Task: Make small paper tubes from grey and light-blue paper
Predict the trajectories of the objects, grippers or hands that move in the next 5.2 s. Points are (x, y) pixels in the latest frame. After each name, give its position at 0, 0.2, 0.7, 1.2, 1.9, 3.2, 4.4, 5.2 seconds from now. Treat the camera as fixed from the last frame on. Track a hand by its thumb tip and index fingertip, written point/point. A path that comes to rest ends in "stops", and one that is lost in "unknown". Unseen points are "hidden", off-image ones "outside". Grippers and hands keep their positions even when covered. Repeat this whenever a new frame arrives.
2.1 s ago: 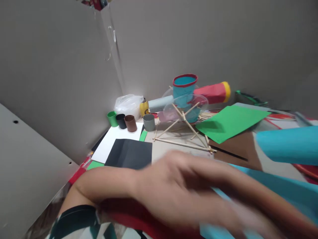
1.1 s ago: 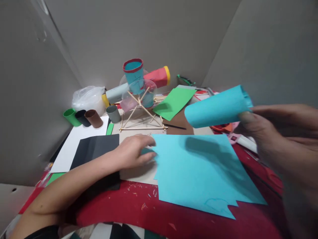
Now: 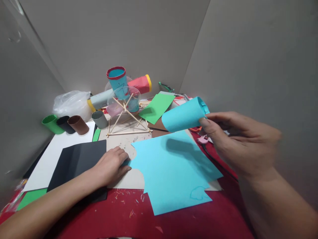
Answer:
light-blue paper tube: (185, 115) (184, 115) (180, 120) (144, 169) (140, 178) (140, 172) (143, 176) (144, 180)
light-blue paper sheet with cut edges: (174, 169) (170, 167) (157, 157) (152, 150) stops
left hand: (129, 168)/(128, 163) (127, 168)/(128, 165) (119, 151)/(121, 151) (131, 163)/(134, 151) (131, 167)/(136, 162) (135, 185)/(138, 163) (139, 192)/(141, 160) (125, 180)/(139, 157)
right hand: (200, 121)/(199, 122) (199, 121)/(198, 122) (195, 126)/(194, 126) (156, 179)/(152, 182) (152, 188)/(144, 187) (144, 189)/(141, 186) (150, 170)/(144, 169) (150, 171)/(143, 169)

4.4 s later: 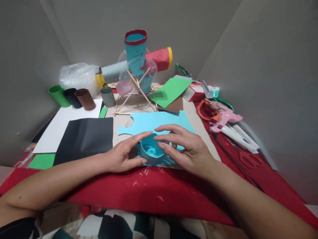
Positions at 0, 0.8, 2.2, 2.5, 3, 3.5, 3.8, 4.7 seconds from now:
light-blue paper tube: (152, 149) (151, 153) (148, 150) (148, 149) (150, 149) (147, 149) (144, 149) (137, 127)
pink hot glue gun: (226, 116) (226, 116) (226, 116) (226, 116) (226, 116) (228, 103) (220, 105) (265, 109)
left hand: (145, 164)/(152, 133) (130, 153)/(147, 134) (142, 165)/(149, 133) (145, 168)/(147, 120) (148, 156)/(149, 160) (148, 157)/(139, 161) (142, 157)/(134, 163) (130, 123)/(134, 123)
right hand: (161, 143)/(154, 141) (159, 145)/(152, 143) (155, 144)/(149, 143) (154, 144)/(149, 143) (150, 141)/(148, 144) (216, 109)/(216, 112) (211, 113)/(217, 110) (218, 115)/(211, 121)

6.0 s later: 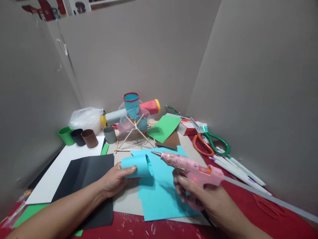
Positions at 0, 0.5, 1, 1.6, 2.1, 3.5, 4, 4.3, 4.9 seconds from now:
pink hot glue gun: (193, 171) (194, 185) (192, 185) (191, 187) (191, 186) (188, 185) (187, 185) (186, 184) (186, 182)
left hand: (137, 166)/(143, 162) (136, 164)/(141, 167) (135, 162)/(142, 168) (137, 163)/(143, 170) (136, 163)/(142, 170) (138, 165)/(146, 170) (137, 165)/(146, 169) (136, 165)/(144, 168) (135, 164)/(143, 168)
right hand: (178, 175)/(179, 189) (174, 183)/(163, 175) (171, 185)/(160, 174) (171, 187)/(161, 176) (171, 186)/(161, 172) (170, 185)/(160, 177) (169, 184)/(161, 174) (171, 183)/(161, 174) (170, 181)/(161, 169)

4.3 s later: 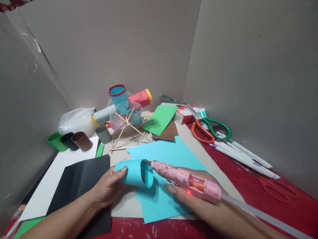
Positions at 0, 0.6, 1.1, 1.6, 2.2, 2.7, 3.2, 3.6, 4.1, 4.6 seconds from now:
light-blue paper tube: (134, 173) (134, 173) (133, 172) (133, 171) (134, 172) (132, 170) (130, 168) (130, 168) (129, 166) (127, 164)
left hand: (128, 168)/(137, 169) (127, 167)/(137, 169) (127, 166)/(136, 167) (125, 164)/(136, 164) (125, 165)/(137, 165) (124, 164)/(134, 164) (121, 162)/(132, 162) (121, 161)/(132, 162) (120, 159)/(131, 162) (118, 157)/(128, 159)
right hand: (167, 183)/(156, 174) (166, 181)/(156, 168) (167, 182)/(157, 169) (168, 181)/(158, 173) (167, 180)/(157, 169) (167, 180)/(157, 172) (166, 180)/(157, 173) (167, 181)/(156, 169) (166, 182)/(158, 175) (164, 182)/(164, 188)

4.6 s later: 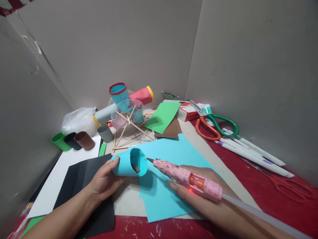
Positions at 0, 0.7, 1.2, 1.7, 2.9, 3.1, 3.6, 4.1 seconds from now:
light-blue paper tube: (129, 163) (128, 161) (128, 160) (127, 159) (130, 159) (132, 163) (136, 167) (135, 166)
pink hot glue gun: (187, 179) (187, 181) (187, 183) (187, 185) (194, 180) stops
left hand: (120, 157)/(130, 158) (119, 155)/(129, 156) (118, 155)/(128, 154) (118, 155)/(129, 155) (126, 161)/(132, 161) (131, 166)/(133, 170) (133, 173)/(139, 177) (132, 173)/(138, 176)
right hand: (167, 181)/(168, 187) (168, 183)/(162, 179) (168, 185)/(161, 182) (169, 185)/(174, 195) (170, 180)/(164, 175) (172, 180)/(167, 178) (171, 179)/(164, 176) (172, 180)/(166, 178)

